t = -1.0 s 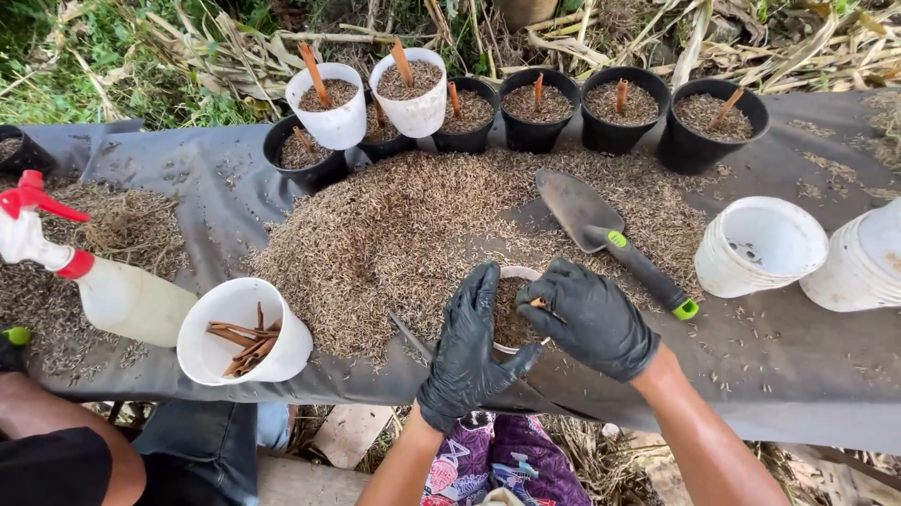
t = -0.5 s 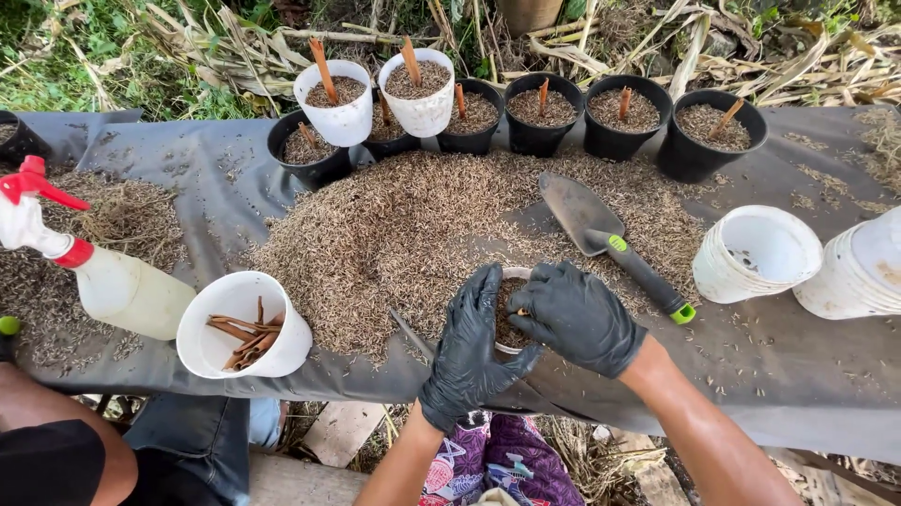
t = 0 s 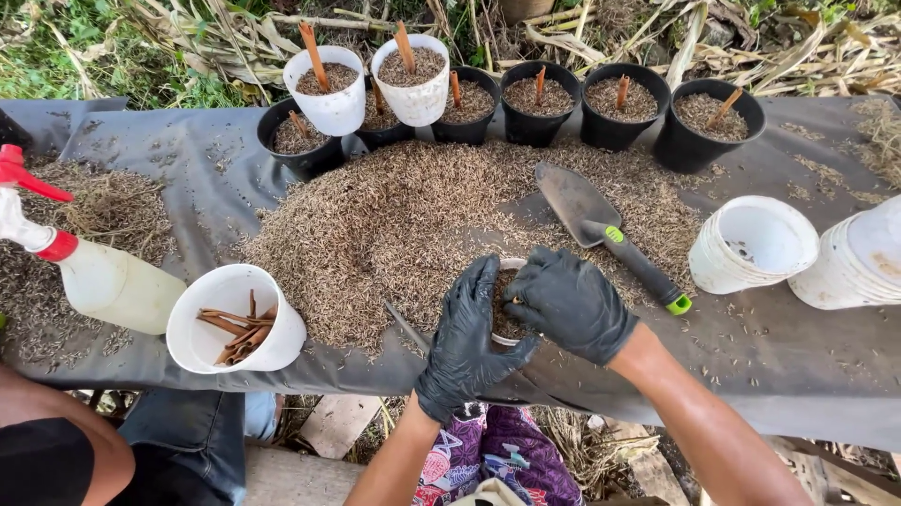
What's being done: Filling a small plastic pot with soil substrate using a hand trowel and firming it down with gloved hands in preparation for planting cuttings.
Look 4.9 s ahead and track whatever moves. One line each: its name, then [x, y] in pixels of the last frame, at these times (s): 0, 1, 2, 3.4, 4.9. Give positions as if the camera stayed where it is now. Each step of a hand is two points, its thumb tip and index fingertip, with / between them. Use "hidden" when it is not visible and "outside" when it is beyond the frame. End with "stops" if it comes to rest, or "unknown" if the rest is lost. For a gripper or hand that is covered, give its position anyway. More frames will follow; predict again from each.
long thin brown stick: hidden hidden hidden [229, 327] [213, 335]
left hand: [533, 340]/[501, 260] [535, 339]/[499, 260] [212, 316]/[201, 311] [258, 307]/[251, 295] [518, 383]/[506, 323]
right hand: [501, 313]/[520, 303] [496, 310]/[516, 300] [612, 327]/[604, 313] [510, 327]/[503, 283] [556, 342]/[554, 326]

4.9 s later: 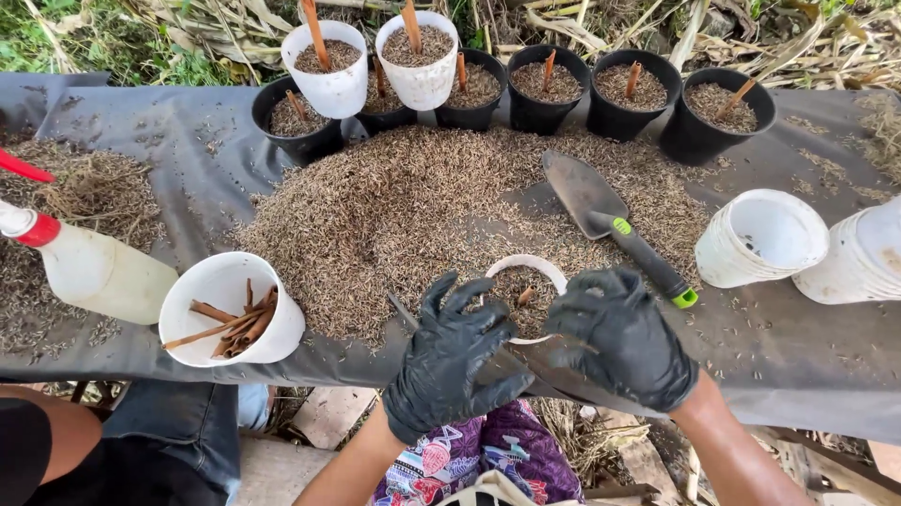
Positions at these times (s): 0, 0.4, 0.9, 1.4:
left hand: [529, 377]/[520, 317] [526, 358]/[527, 296] [506, 338]/[509, 273] [460, 313]/[467, 247]
right hand: [565, 336]/[563, 319] [542, 359]/[546, 302] [539, 360]/[533, 296] [540, 367]/[533, 310]

